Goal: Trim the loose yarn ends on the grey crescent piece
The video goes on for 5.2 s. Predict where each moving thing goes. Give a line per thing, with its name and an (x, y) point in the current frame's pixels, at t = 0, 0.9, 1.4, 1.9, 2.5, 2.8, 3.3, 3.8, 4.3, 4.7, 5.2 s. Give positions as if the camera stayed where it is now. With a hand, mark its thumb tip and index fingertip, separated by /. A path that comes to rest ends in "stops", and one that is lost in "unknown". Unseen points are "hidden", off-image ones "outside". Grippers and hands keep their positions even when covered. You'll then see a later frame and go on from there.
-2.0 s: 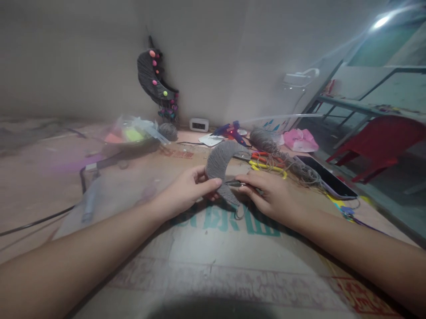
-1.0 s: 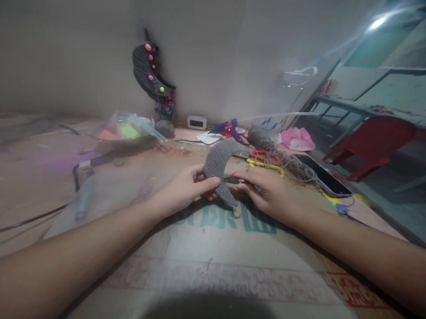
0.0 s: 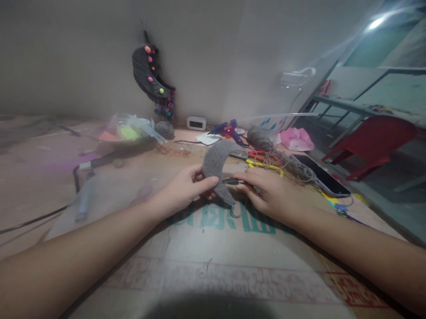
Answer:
small dark thread snips: (236, 182) (236, 182) (236, 182) (237, 180) (236, 182) (236, 183) (237, 181) (239, 180) (239, 182) (241, 172) (237, 179)
right hand: (241, 185)/(232, 180) (240, 187)/(232, 179) (240, 185)/(231, 181) (240, 185)/(232, 180) (240, 186)/(232, 180) (241, 185)/(232, 181) (240, 185)/(232, 177) (224, 184)/(232, 188) (223, 184)/(228, 192) (236, 178)/(229, 173) (239, 184)/(229, 176)

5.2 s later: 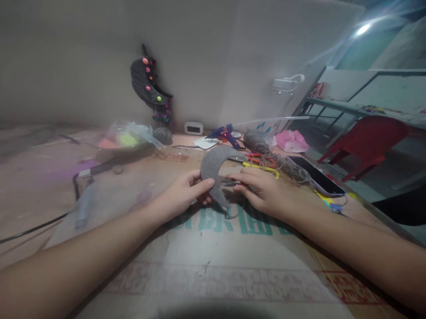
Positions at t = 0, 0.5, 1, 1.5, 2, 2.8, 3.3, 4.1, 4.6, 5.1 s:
left hand: (219, 181)/(219, 188) (219, 183)/(218, 190) (219, 182)/(219, 189) (219, 183)/(220, 188) (220, 182)/(219, 189) (219, 181)/(215, 187) (222, 185)/(217, 189) (221, 180)/(209, 189) (217, 181)/(214, 183) (216, 181)/(214, 182)
right hand: (235, 186)/(226, 179) (234, 187)/(225, 180) (235, 187)/(226, 181) (233, 189)/(226, 181) (234, 187)/(227, 180) (232, 186)/(228, 179) (219, 188)/(227, 189) (225, 180)/(226, 186) (232, 185)/(226, 178) (236, 182)/(228, 177)

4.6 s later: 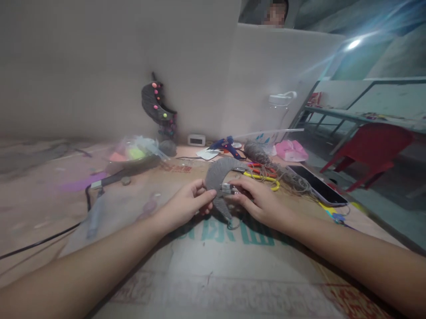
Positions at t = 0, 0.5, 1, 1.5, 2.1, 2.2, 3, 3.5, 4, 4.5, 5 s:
grey yarn-wrapped crescent: (214, 182) (213, 182) (217, 191) (219, 190) (217, 193) stops
small dark thread snips: (232, 190) (234, 190) (240, 189) (241, 184) (234, 190) (236, 190) (235, 191) stops
left hand: (219, 191)/(216, 194) (217, 191)/(216, 193) (224, 204)/(224, 202) (225, 199)/(221, 209) (224, 201)/(222, 208) (223, 199)/(220, 207) (223, 197)/(221, 200) stops
right hand: (233, 195)/(228, 188) (237, 192)/(229, 187) (226, 192)/(228, 193) (229, 189)/(236, 200) (225, 197)/(230, 202) (230, 196)/(231, 200) (239, 194)/(229, 187) (238, 196)/(229, 189) stops

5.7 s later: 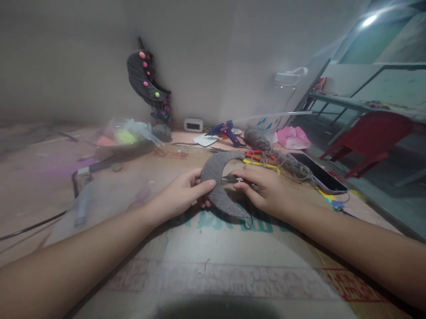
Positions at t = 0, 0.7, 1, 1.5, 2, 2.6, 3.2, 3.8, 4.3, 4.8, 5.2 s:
small dark thread snips: (235, 179) (233, 180) (233, 180) (238, 177) (240, 195) (239, 177) (239, 178) (234, 181) (232, 184) stops
right hand: (236, 183)/(229, 177) (235, 185)/(229, 180) (235, 184)/(229, 181) (237, 184)/(231, 176) (237, 188)/(226, 188) (221, 188)/(228, 191) (231, 182)/(230, 186) (237, 186)/(228, 179) stops

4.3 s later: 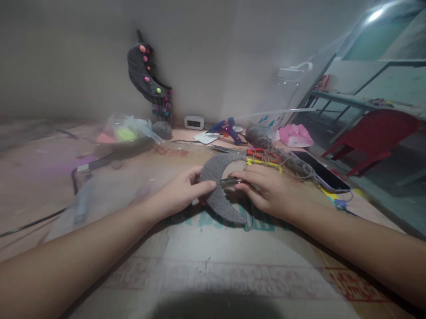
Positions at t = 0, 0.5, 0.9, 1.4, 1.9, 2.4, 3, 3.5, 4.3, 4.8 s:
small dark thread snips: (234, 182) (233, 181) (233, 181) (232, 182) (232, 181) (242, 173) (235, 190) (256, 169) (236, 179) (240, 175)
right hand: (237, 185)/(229, 179) (237, 185)/(228, 179) (236, 185)/(228, 179) (236, 186)/(228, 179) (235, 186)/(227, 179) (233, 178)/(233, 177) (234, 185)/(220, 184) (240, 168)/(240, 175) (220, 186)/(236, 192) (231, 182)/(230, 181)

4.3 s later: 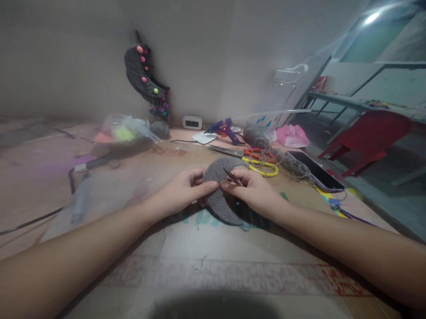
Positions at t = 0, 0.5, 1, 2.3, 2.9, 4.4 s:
right hand: (217, 185)/(232, 191) (228, 182)/(226, 181) (219, 186)/(233, 193) (232, 185)/(225, 177) stops

